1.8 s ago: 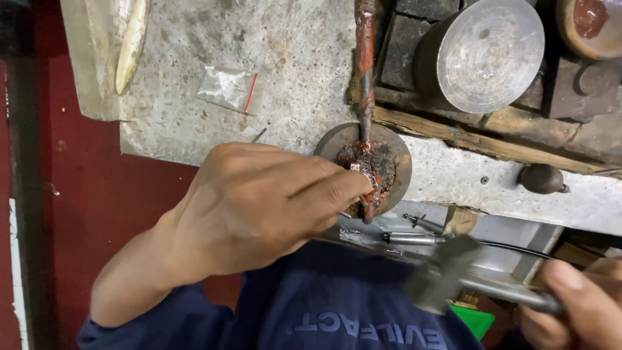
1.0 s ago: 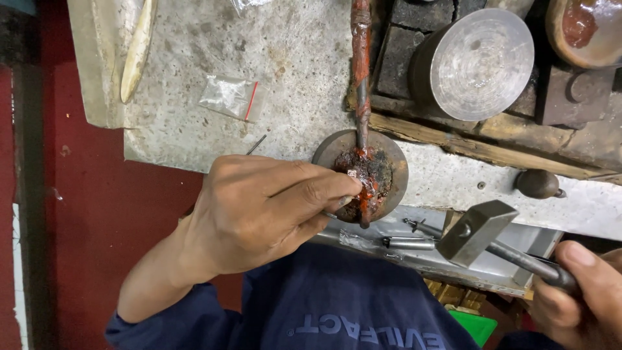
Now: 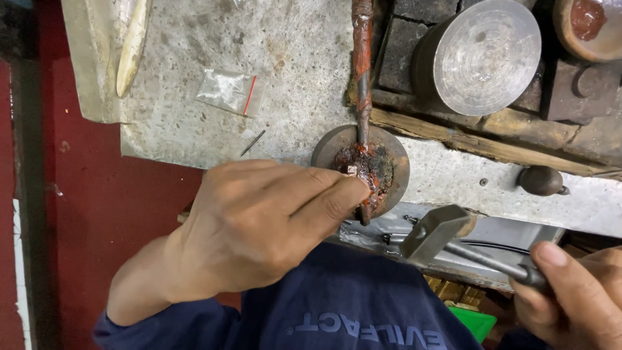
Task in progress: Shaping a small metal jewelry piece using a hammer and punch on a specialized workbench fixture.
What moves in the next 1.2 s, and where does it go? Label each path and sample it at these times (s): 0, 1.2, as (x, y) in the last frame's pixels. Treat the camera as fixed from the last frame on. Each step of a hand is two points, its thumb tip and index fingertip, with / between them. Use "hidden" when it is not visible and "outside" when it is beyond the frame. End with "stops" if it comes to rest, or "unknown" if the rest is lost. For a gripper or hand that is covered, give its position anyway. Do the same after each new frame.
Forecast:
small steel hammer: (474, 257) (545, 206)
right hand: (522, 272)/(557, 238) (573, 265)/(588, 222)

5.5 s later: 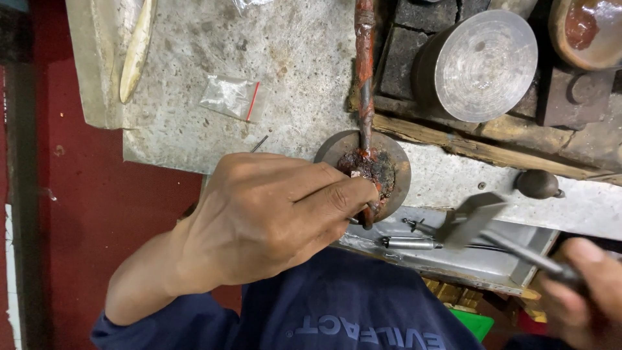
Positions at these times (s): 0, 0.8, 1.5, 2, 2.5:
left hand: (342, 182)/(369, 190) (328, 191)/(342, 179) (329, 187)/(345, 180) (320, 197)/(340, 181) (317, 197)/(340, 182)
right hand: (566, 239)/(571, 308) (601, 332)/(587, 342) outside outside/(599, 295) outside/(581, 289)

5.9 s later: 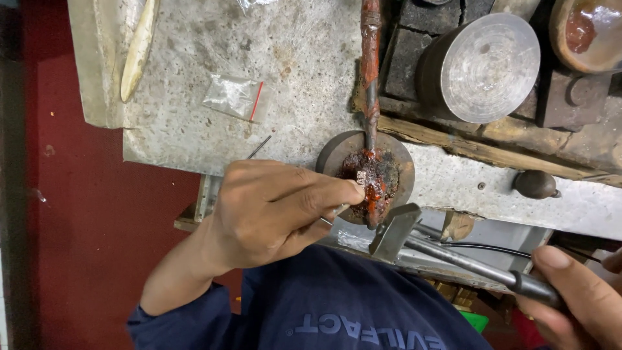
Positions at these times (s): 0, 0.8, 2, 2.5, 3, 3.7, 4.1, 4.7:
small steel hammer: (449, 256) (551, 211) (606, 262) (534, 235) (613, 212) outside outside outside
thin metal punch: (328, 220) (321, 212) (281, 182) (294, 210) (304, 207) (322, 198) (321, 202) (316, 202)
left hand: (344, 213)/(355, 187) (323, 223)/(346, 192) (291, 186)/(304, 182) (307, 212)/(313, 207) (323, 206)/(324, 202) (336, 198)/(342, 189) (339, 200)/(345, 189) (332, 202)/(343, 189)
right hand: (529, 324)/(539, 261) (601, 256)/(583, 228) (478, 232)/(500, 250) (401, 220)/(460, 217) (479, 200)/(510, 211) (556, 233)/(542, 229) (552, 234)/(539, 227) (547, 228)/(540, 226)

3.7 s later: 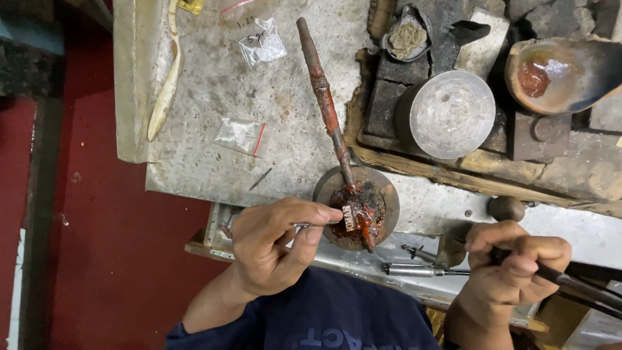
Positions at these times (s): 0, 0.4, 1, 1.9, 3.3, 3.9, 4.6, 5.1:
small steel hammer: (564, 280) (560, 279) (561, 278) (456, 254) (527, 210) (469, 224) (459, 215) (459, 215)
thin metal punch: (306, 225) (305, 229) (301, 228) (313, 150) (320, 293) (249, 151) (309, 141) (348, 164)
round metal fixture with red-waxed rod and jewelry piece: (356, 202) (356, 202) (356, 202) (355, 202) (356, 207) (351, 195) (350, 176) (359, 189)
left hand: (318, 225)/(324, 217) (321, 227)/(326, 217) (315, 228)/(325, 217) (305, 154)/(319, 147) (320, 265)/(323, 275) (260, 157)/(289, 167) (322, 153)/(334, 145) (358, 181)/(370, 174)
right hand: (526, 260)/(520, 256) (521, 260)/(517, 254) (516, 254)/(517, 253) (376, 258)/(436, 245) (485, 220)/(479, 220) (495, 234)/(498, 226) outside unknown

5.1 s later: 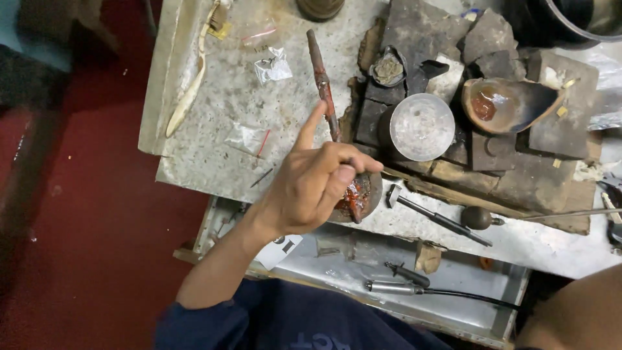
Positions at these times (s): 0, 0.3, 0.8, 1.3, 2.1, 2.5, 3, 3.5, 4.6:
thin metal punch: (342, 155) (360, 167) (367, 182) (274, 186) (277, 194) (281, 200) stops
black folding magnifier: (584, 149) (540, 250) (424, 261) (350, 214) (347, 203) (349, 208) (349, 207) stops
left hand: (350, 168)/(360, 166) (356, 176)/(367, 179) (361, 186)/(371, 192) (283, 187)/(298, 190) (285, 194)/(296, 191) (287, 199)/(298, 195) stops

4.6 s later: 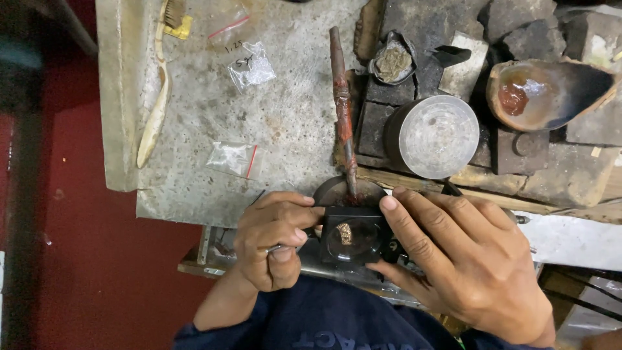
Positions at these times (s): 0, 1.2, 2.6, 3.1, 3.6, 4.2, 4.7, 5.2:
left hand: (285, 244)/(297, 234) (290, 248)/(303, 237) (292, 249)/(309, 238) (293, 249)/(308, 239) (294, 251)/(309, 241) (296, 245)/(309, 235) stops

